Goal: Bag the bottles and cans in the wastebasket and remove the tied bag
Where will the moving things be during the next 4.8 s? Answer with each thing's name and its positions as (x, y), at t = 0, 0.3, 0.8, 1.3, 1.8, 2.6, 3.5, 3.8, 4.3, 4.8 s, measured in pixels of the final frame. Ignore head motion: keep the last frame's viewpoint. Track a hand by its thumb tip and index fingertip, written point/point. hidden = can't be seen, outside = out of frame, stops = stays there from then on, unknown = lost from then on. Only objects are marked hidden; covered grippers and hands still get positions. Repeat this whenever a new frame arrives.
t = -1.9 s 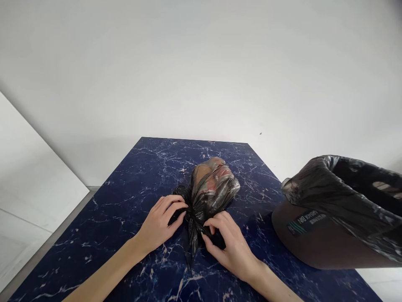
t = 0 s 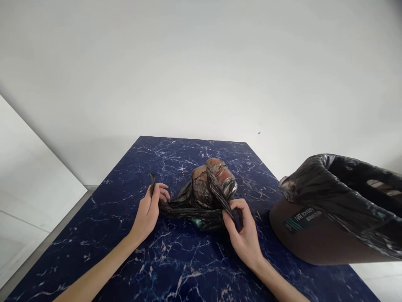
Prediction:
black plastic trash bag: (204, 199) (206, 202) (216, 213) (200, 209) (198, 211) (202, 215) (204, 210) (207, 210) (204, 213) (201, 211)
left hand: (159, 186)/(167, 190) (164, 194)/(161, 182) (186, 218)/(186, 215) (156, 185)/(156, 191) (164, 215)/(167, 215) (164, 204)/(160, 214) (176, 221)/(173, 234) (171, 210)/(175, 196) (167, 218)/(168, 234) (179, 215)/(171, 200)
right hand: (228, 211)/(230, 215) (231, 222)/(236, 231) (232, 217)/(231, 224) (238, 227)/(231, 237) (238, 235)/(233, 247) (234, 244)/(219, 257) (243, 219)/(229, 209) (239, 225)/(227, 209) (235, 225)/(219, 211) (226, 238)/(209, 223)

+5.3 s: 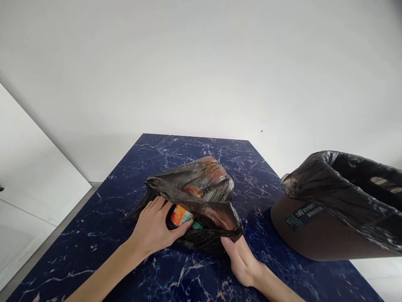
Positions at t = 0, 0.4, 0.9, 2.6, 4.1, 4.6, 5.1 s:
black plastic trash bag: (198, 201) (203, 199) (209, 199) (190, 204) (201, 221) (191, 226) (191, 227)
orange soda can: (181, 216) (174, 209) (151, 208) (103, 181) stops
clear plastic bottle with teal cap: hidden hidden hidden (190, 212) (153, 199) (72, 189) (74, 193)
left hand: (188, 221)/(182, 197) (183, 216)/(178, 194) (137, 231)/(156, 202) (176, 214)/(180, 209) (116, 170)/(130, 169) (37, 154)/(50, 155) (72, 168)/(50, 160)
right hand: (221, 237)/(207, 213) (237, 213)/(225, 197) (251, 202)/(240, 189) (221, 225)/(211, 215) (240, 196)/(240, 198) (238, 198)/(238, 199) (243, 197)/(242, 196)

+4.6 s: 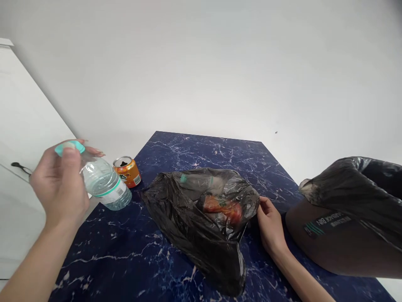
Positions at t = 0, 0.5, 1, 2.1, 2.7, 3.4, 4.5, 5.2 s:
black plastic trash bag: (202, 222) (202, 224) (204, 226) (201, 220) (198, 221) (214, 220) (218, 224) (223, 225)
orange soda can: (223, 210) (223, 210) (223, 210) (200, 218) (198, 221) (144, 177) (142, 180) (141, 182)
left hand: (76, 144)/(83, 146) (99, 159)/(81, 151) (167, 208)/(161, 220) (194, 224)/(193, 199) (197, 223)/(184, 196) (155, 181)/(142, 166) (152, 181)/(142, 165) (179, 210)/(186, 208)
right hand: (252, 198)/(251, 199) (257, 198)/(256, 197) (245, 203)/(248, 202) (239, 207)/(236, 213) (239, 207)/(238, 213) (267, 192)/(265, 196) (272, 192)/(271, 195) (256, 194)/(277, 183)

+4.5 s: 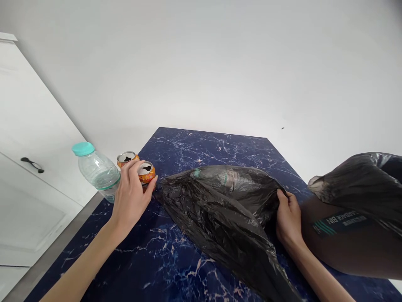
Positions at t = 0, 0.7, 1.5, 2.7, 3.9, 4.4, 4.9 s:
black plastic trash bag: (221, 220) (227, 221) (218, 227) (230, 226) (219, 230) (219, 229) (221, 233)
clear plastic bottle with teal cap: (221, 179) (221, 179) (221, 179) (197, 215) hidden (122, 192) (111, 190)
left hand: (155, 177)/(145, 160) (183, 206)/(189, 204) (202, 233)/(209, 228) (190, 224)/(190, 192) unknown
right hand: (278, 189)/(276, 192) (262, 191)/(284, 180) (252, 197)/(246, 202) (274, 191)/(267, 192) (268, 192)/(264, 191) (267, 190)/(263, 191) (265, 190)/(258, 190)

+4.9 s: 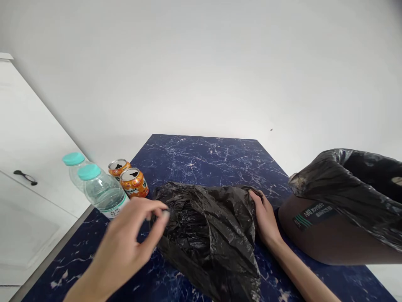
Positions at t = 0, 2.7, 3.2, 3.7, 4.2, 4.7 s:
black plastic trash bag: (210, 235) (287, 217) (206, 237) (212, 236) (211, 237) (210, 230)
left hand: (161, 218)/(163, 211) (173, 76)/(180, 105) (189, 214)/(179, 217) (212, 207)/(209, 189) (212, 237)/(211, 206) (209, 238)/(208, 208)

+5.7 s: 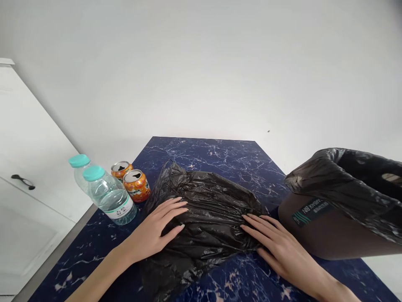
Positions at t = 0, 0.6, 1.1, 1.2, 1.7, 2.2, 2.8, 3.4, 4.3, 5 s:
black plastic trash bag: (201, 222) (201, 223) (212, 219) (213, 224) (209, 218) (215, 225) (214, 214) (215, 209) (209, 203) (211, 200)
left hand: (181, 227)/(190, 210) (169, 298)/(190, 220) (170, 216)/(175, 218) (170, 209)/(173, 215) (222, 257)/(239, 247) (195, 209)/(208, 193) (200, 206)/(201, 189) (219, 223)/(217, 202) (191, 209)/(191, 205) (196, 215)/(198, 215)
right hand: (256, 246)/(240, 226) (260, 210)/(255, 209) (264, 223)/(260, 220) (266, 231)/(262, 225) (256, 222)/(253, 226) (259, 227)/(257, 222) (226, 223)/(224, 202) (221, 225)/(224, 203) (218, 229)/(212, 216) (205, 235)/(197, 223)

